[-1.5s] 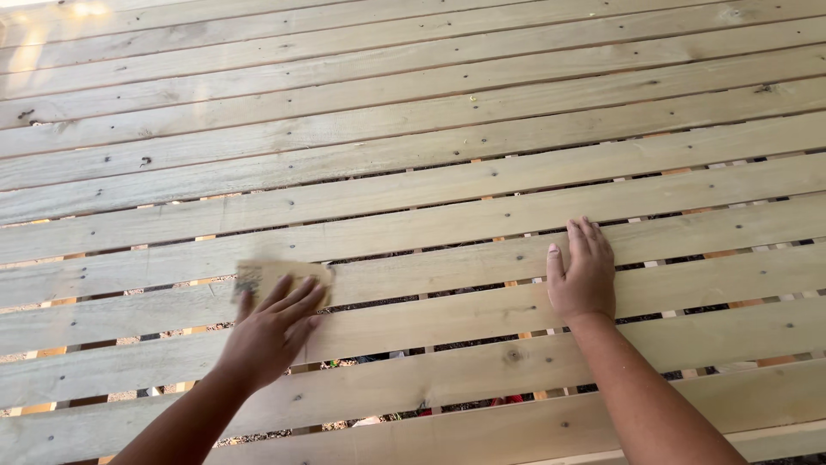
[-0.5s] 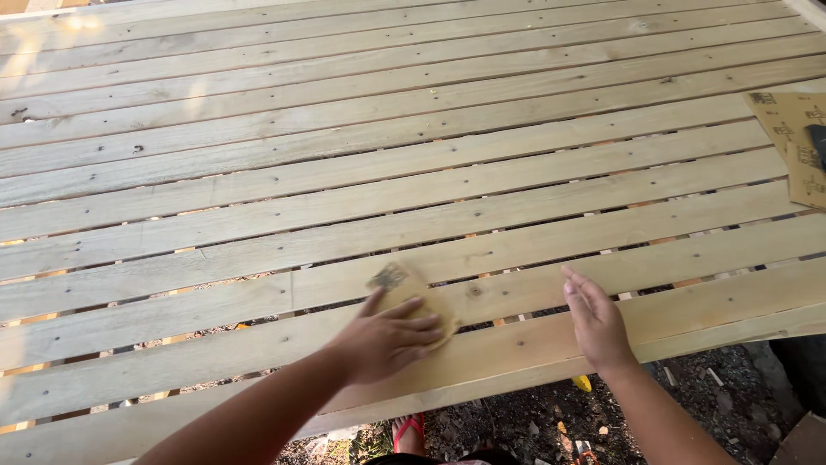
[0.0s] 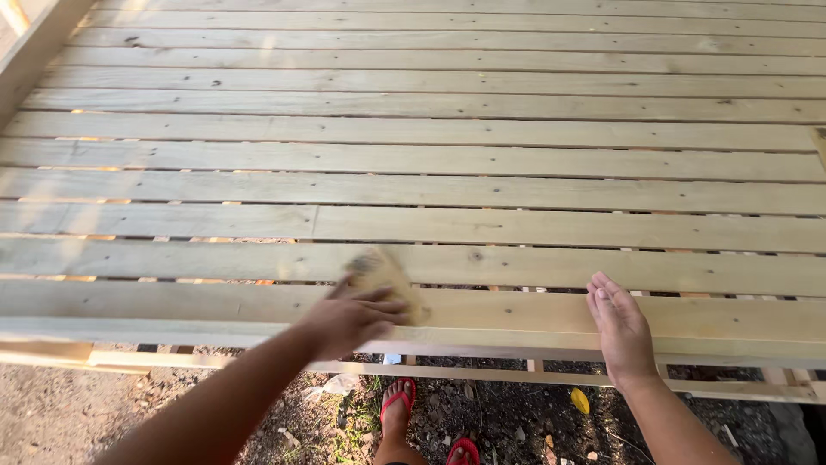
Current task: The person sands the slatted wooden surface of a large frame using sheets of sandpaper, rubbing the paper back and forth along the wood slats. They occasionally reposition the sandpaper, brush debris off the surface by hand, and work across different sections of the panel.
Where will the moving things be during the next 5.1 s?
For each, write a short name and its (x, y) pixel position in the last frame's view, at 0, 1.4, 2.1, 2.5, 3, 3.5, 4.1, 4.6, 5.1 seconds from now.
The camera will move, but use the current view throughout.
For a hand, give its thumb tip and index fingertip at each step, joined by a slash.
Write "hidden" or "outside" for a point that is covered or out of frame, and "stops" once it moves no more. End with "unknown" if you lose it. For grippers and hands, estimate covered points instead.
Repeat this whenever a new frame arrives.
small folded tan sandpaper sheet: (382, 285) (289, 257) (362, 199) (276, 192) (267, 183) (465, 159) (285, 156) (454, 146) (400, 175)
left hand: (389, 328)/(405, 322) (305, 292)/(323, 272) (378, 224)/(385, 204) (352, 184)/(333, 166) (280, 183)/(279, 182) (485, 176)/(484, 166) (327, 157)/(322, 142) (474, 163)/(481, 151) (423, 194)/(429, 179)
right hand: (605, 292)/(597, 276) (445, 264)/(461, 244) (512, 197)/(531, 180) (511, 187)/(532, 161) (513, 183)/(536, 157) (514, 183)/(536, 156) (514, 185)/(535, 159) (522, 186)/(538, 160) (523, 174)/(540, 154)

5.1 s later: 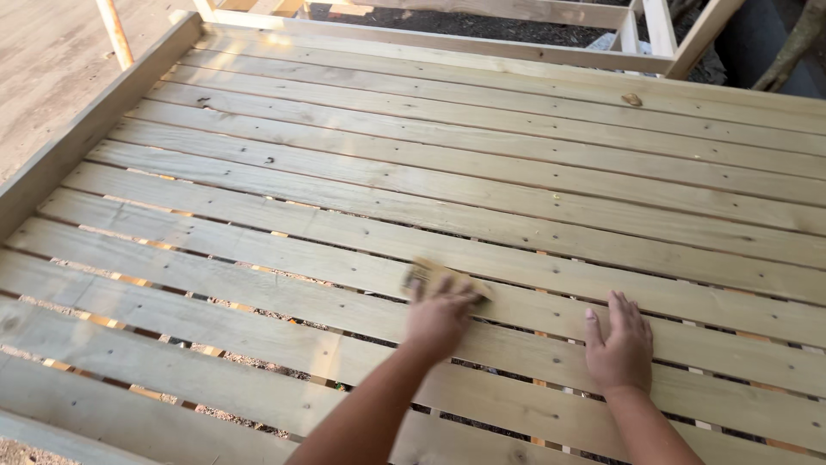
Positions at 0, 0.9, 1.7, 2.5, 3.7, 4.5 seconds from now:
small folded tan sandpaper sheet: (445, 284) (525, 261) (448, 242) (275, 247) (251, 201) (263, 210)
left hand: (468, 314)/(477, 295) (212, 247)/(196, 226) (201, 261)/(183, 239) (201, 258)/(179, 234) (205, 266)/(188, 243) (208, 265)/(189, 243)
right hand: (592, 314)/(616, 291) (496, 286)/(509, 254) (419, 255)/(436, 227) (250, 286)/(260, 249) (224, 231)/(241, 203) (240, 239)/(259, 213)

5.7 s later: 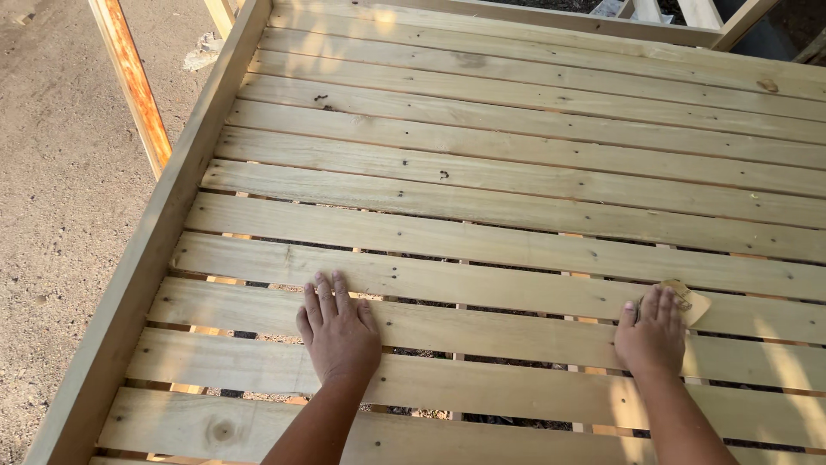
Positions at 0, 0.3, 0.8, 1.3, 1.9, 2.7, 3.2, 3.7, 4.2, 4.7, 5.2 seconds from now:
small folded tan sandpaper sheet: (679, 306) (413, 251) (686, 306) (396, 292) (404, 322) (678, 332) (411, 319) (615, 330) (567, 328) (611, 339) (588, 327)
left hand: (361, 299)/(334, 268) (333, 320)/(321, 282) (333, 322)/(322, 283) (335, 321)/(324, 282) (335, 319)/(324, 281) (323, 317)/(314, 278) (319, 319)/(312, 281) (317, 319)/(307, 282) (372, 329)/(355, 294) (434, 329)/(407, 293) (432, 328)/(405, 293)
right hand: (630, 299)/(660, 277) (383, 292)/(397, 254) (637, 289)/(671, 275) (373, 348)/(378, 303) (379, 382)/(385, 332) (629, 332)/(654, 306) (374, 373)/(401, 320) (550, 336)/(595, 310) (519, 354)/(555, 313) (557, 366)/(600, 323) (554, 358)/(564, 321)

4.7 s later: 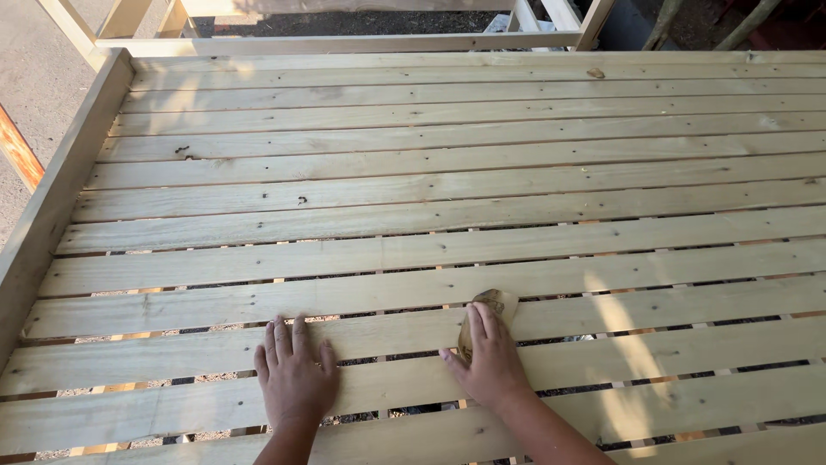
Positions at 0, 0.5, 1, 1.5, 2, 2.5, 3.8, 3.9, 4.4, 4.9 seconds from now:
small folded tan sandpaper sheet: (488, 318) (461, 310) (484, 302) (499, 301) (501, 307) (466, 307) hidden hidden (505, 305) hidden
left hand: (324, 342)/(295, 314) (320, 342)/(291, 314) (320, 341)/(293, 314) (322, 341)/(294, 314) (320, 341)/(292, 315) (322, 342)/(294, 314) (271, 363)/(269, 325) (199, 356)/(176, 324) (527, 340)/(529, 303) (378, 369)/(405, 342)
right hand: (444, 353)/(477, 306) (433, 346)/(442, 309) (462, 319)/(460, 305) (468, 313)/(466, 303) (469, 318)/(467, 307) (434, 316)/(435, 306) (533, 327)/(541, 299) (534, 329)/(545, 299) (542, 333)/(564, 305) (525, 382)/(550, 354)

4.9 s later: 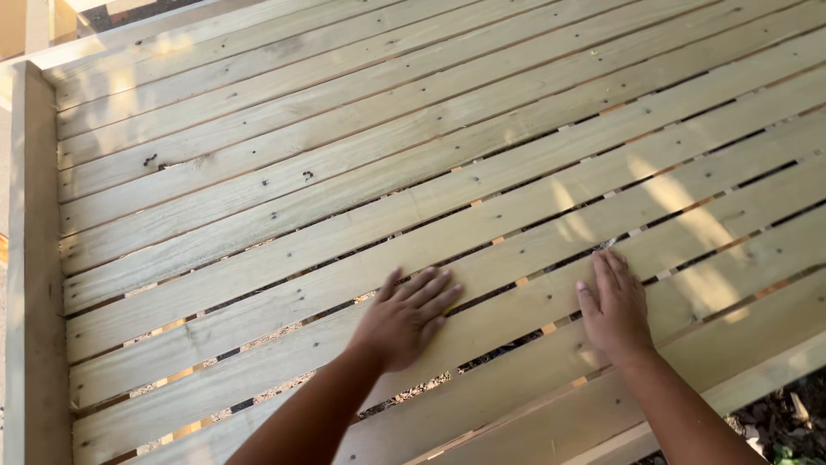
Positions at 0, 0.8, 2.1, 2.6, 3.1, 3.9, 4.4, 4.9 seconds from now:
small folded tan sandpaper sheet: hidden hidden hidden (274, 398) (568, 288) (349, 384) (611, 280) (312, 404)
left hand: (440, 319)/(457, 285) (529, 280)/(557, 265) (530, 285)/(558, 268) (281, 444)/(290, 389) (576, 326)/(597, 290) (340, 411)/(370, 380) (607, 300)/(635, 276) (321, 429)/(345, 399)
right hand: (582, 285)/(599, 251) (595, 361)/(607, 328) (592, 361)/(608, 332) (593, 354)/(611, 324) (595, 358)/(610, 328) (613, 371)/(639, 346) (618, 383)/(640, 353) (615, 374)/(642, 344)

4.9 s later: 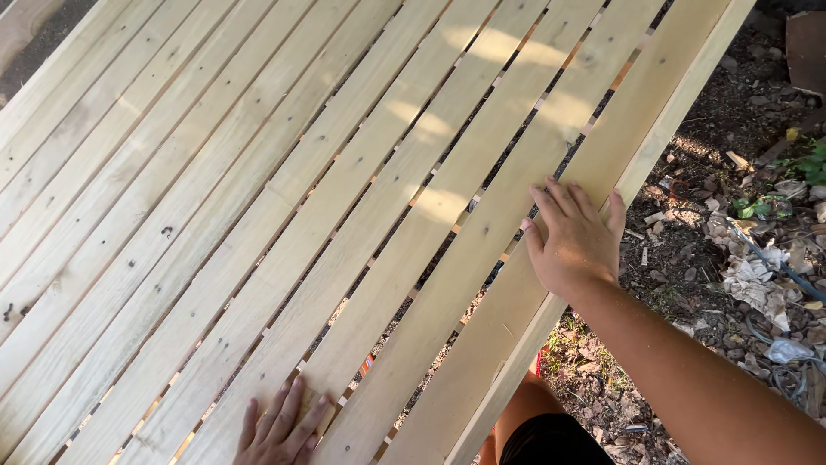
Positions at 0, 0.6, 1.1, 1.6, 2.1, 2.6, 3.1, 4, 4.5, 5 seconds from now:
small folded tan sandpaper sheet: (302, 409) hidden hidden (433, 219) (315, 387) (360, 408) (454, 273) (417, 345) (442, 317) (449, 293)
left hand: (324, 424)/(328, 387) (448, 234)/(460, 201) (355, 355)/(366, 318) (443, 255)/(451, 219) (334, 428)/(320, 383) (349, 441)/(347, 425) (478, 329)/(478, 275) (426, 397)/(433, 349) (454, 366)/(456, 317) (457, 331)/(467, 299)

